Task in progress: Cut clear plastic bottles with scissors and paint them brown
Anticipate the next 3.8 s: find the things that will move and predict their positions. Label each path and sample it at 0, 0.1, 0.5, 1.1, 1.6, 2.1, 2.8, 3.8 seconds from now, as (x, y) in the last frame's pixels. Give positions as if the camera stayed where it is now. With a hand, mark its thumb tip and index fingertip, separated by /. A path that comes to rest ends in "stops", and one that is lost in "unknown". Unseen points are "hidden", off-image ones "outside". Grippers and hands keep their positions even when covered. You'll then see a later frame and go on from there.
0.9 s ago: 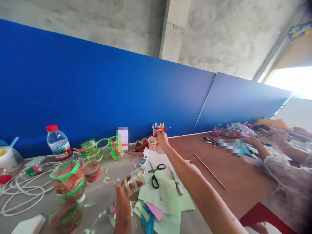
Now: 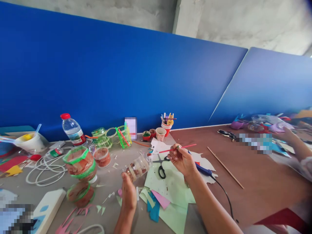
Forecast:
red paintbrush: (175, 149) (174, 151) (173, 153) (171, 156) stops
right hand: (177, 146)/(176, 149) (175, 149)/(175, 151) (171, 153)/(171, 154) (168, 155)/(166, 159) (167, 157)/(164, 161) stops

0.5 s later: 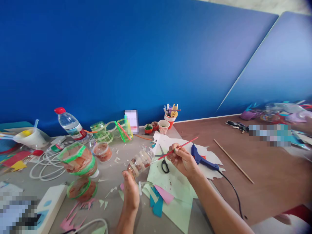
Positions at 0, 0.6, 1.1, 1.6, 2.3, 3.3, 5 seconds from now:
right hand: (175, 149)/(174, 150) (171, 151)/(169, 155) (170, 154)/(167, 157) (169, 154)/(166, 157) (170, 155)/(167, 158) (169, 153)/(167, 156) (172, 150)/(169, 152)

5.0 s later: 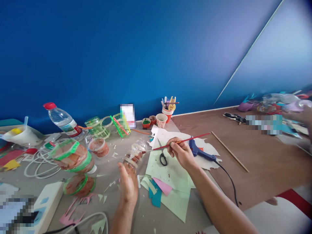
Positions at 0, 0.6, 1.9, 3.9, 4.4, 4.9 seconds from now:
clear cut plastic bottle piece with pale strips: (136, 154) (138, 153) (140, 154) (152, 161) (155, 156) (141, 150)
red paintbrush: (175, 143) (174, 145) (177, 143) (175, 148) (174, 145) (182, 142)
left hand: (120, 158)/(137, 154) (118, 158)/(136, 152) (118, 159)/(135, 151) (123, 158)/(146, 151) (137, 166)/(150, 156) (129, 161)/(137, 154)
right hand: (169, 143)/(167, 146) (166, 146)/(164, 149) (170, 143)/(168, 146) (166, 150)/(160, 140) (167, 144)/(161, 139) (185, 137)/(173, 138)

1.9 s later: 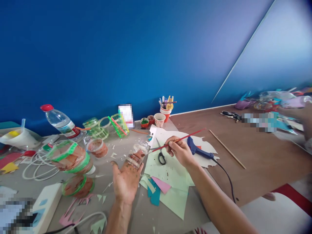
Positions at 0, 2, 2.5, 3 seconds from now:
clear cut plastic bottle piece with pale strips: (138, 153) (150, 160) (153, 156) (139, 150)
left hand: (117, 160)/(133, 151) (121, 158)/(144, 150) (135, 165)/(148, 156) (128, 161)/(136, 154)
right hand: (167, 142)/(165, 145) (163, 149)/(158, 139) (164, 144)/(158, 138) (181, 135)/(170, 137)

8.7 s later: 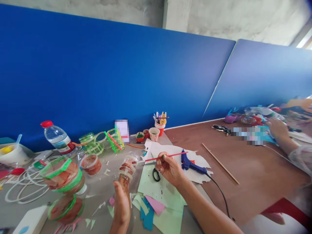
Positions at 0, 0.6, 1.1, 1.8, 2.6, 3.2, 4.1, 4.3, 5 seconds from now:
red paintbrush: (163, 157) (159, 161) (161, 161) (161, 162) (160, 163) (160, 163) (164, 160) stops
left hand: (114, 178)/(127, 166) (112, 180)/(126, 167) (113, 181)/(128, 167) (122, 181)/(128, 171) (112, 182)/(124, 169) (98, 182)/(118, 166) (108, 181)/(125, 165) (102, 181)/(122, 165) (112, 181)/(128, 166)
right hand: (164, 155)/(161, 157) (161, 158)/(159, 162) (159, 159)/(158, 162) (158, 161)/(155, 164) (157, 162)/(154, 165) (155, 163)/(153, 166) (159, 159)/(157, 161) (159, 159)/(156, 161) (161, 158)/(158, 159)

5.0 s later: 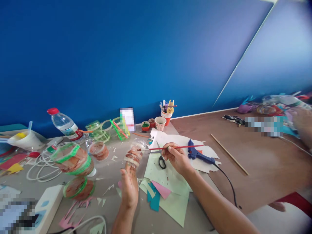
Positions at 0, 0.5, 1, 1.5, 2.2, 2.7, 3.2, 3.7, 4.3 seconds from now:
red paintbrush: (171, 148) (172, 147) (172, 147) (173, 146) (173, 146) (173, 146) (177, 145) stops
left hand: (119, 167)/(134, 154) (113, 165)/(129, 152) (113, 165)/(130, 153) (114, 166)/(130, 152) (119, 167)/(133, 153) (135, 170)/(138, 159) (142, 172)/(143, 157) (150, 173)/(146, 158) (152, 174)/(147, 158)
right hand: (168, 147)/(165, 148) (168, 146)/(166, 148) (167, 147)/(164, 149) (168, 146)/(166, 148) (170, 146)/(167, 147) (172, 144)/(169, 146) stops

